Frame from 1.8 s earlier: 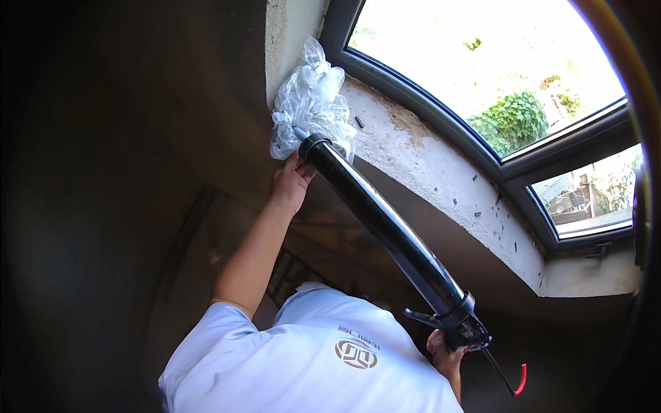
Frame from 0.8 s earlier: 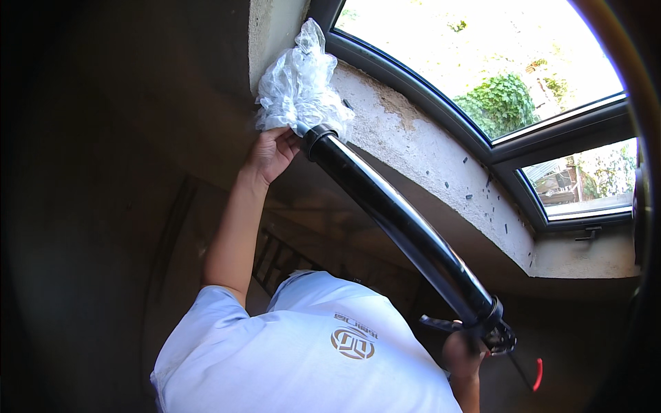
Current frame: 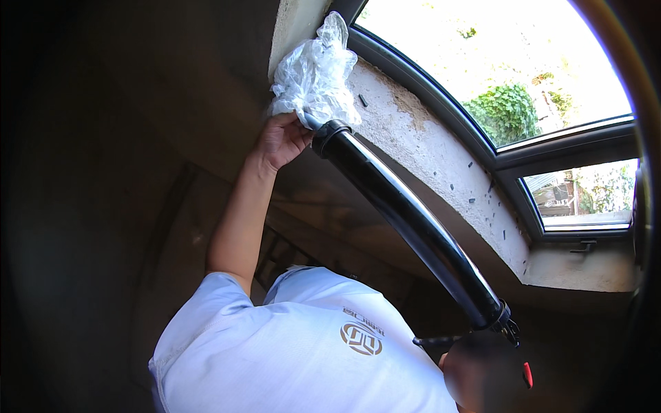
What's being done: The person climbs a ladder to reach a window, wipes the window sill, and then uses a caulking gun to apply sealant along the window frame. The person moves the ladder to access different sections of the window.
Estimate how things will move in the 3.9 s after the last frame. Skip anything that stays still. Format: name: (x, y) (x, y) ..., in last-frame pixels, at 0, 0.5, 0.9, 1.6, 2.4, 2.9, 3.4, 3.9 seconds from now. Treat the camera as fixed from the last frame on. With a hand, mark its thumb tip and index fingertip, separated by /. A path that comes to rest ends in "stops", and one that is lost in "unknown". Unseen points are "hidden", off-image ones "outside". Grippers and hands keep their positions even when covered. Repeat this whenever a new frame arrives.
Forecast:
black caulking gun with red hook: (439, 248) (444, 247) (458, 241) (451, 249) (412, 293) (366, 258) (348, 248) (373, 246)
crumpled clear plastic bag: (314, 78) (311, 84) (312, 95) (315, 86) stops
left hand: (293, 110)/(305, 105) (296, 113)/(303, 110) (273, 120)/(299, 120) (286, 164)/(302, 160) (361, 224)/(370, 205) (400, 273)/(402, 265) (372, 220)/(365, 235) (381, 203)/(368, 219)
right hand: (466, 357)/(462, 347) (473, 359)/(465, 345) (476, 360)/(457, 352) (468, 360)/(463, 337) (434, 328)/(424, 341) (344, 264)/(349, 269) (329, 251)/(325, 262) (349, 250)/(349, 249)

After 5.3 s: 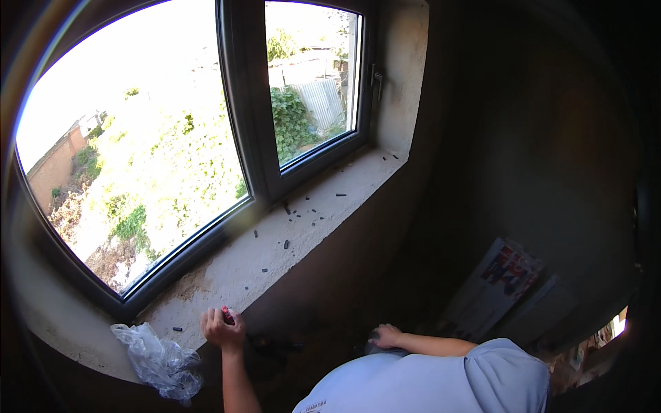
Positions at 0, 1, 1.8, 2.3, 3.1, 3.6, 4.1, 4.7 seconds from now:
black caulking gun with red hook: (264, 347) (266, 329) (246, 356) (266, 344) (267, 371) (265, 390) (277, 410) outside
left hand: (230, 313)/(225, 319) (222, 323)/(217, 330) (165, 318)/(165, 314) (208, 301)/(209, 293) (217, 318)/(221, 329) (243, 366)/(249, 371) (251, 390)/(253, 393) (253, 409)/(256, 411)
right hand: (369, 342)/(374, 333) (380, 370)/(392, 363) (384, 374)/(391, 366) (383, 367)/(391, 363) (385, 374)/(394, 372) (386, 370)/(395, 365) (239, 358)/(216, 355) (156, 340)/(152, 337)

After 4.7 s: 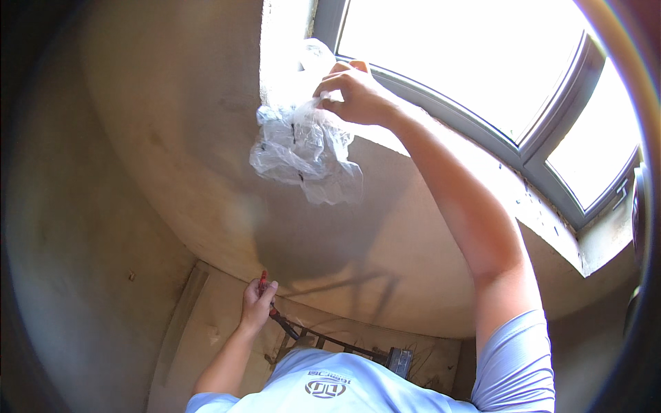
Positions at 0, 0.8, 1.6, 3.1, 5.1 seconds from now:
black caulking gun with red hook: (280, 319) (337, 314) hidden (294, 299) (246, 284)
crumpled clear plastic bag: (305, 139) (341, 277) (321, 283) (279, 288) (240, 272)
left hand: (274, 283)/(271, 288) (337, 303)/(333, 290) (312, 292)/(305, 278) (279, 282)/(276, 276) (234, 270)/(235, 265)
right hand: (319, 103)/(317, 98) (377, 268)/(375, 264) (401, 334)/(400, 332) (374, 385)/(374, 394) unknown

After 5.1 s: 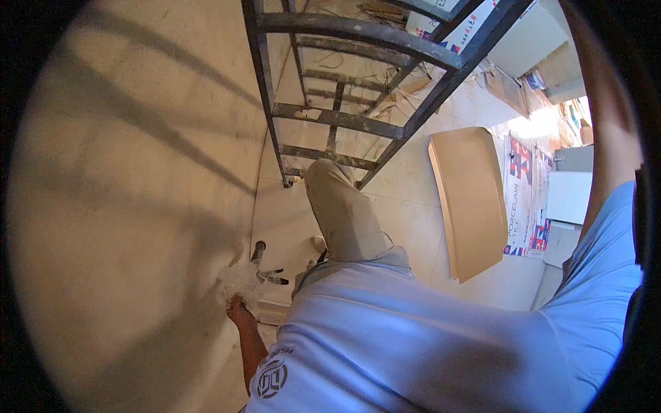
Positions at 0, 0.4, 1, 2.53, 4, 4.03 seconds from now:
black caulking gun with red hook: (255, 268) (260, 279) (268, 268) (263, 201) (423, 35) (429, 35)
crumpled clear plastic bag: (239, 284) (235, 280) (248, 277) (239, 192) (425, 20) (431, 20)
dark metal stepladder: (346, 88) (346, 88) (346, 88) (515, 148) (549, 154) (553, 155)
left hand: (238, 295)/(231, 294) (233, 290)/(230, 289) (238, 284)/(238, 283) (227, 199)/(224, 200) (418, 15)/(414, 13) (425, 15)/(421, 13)

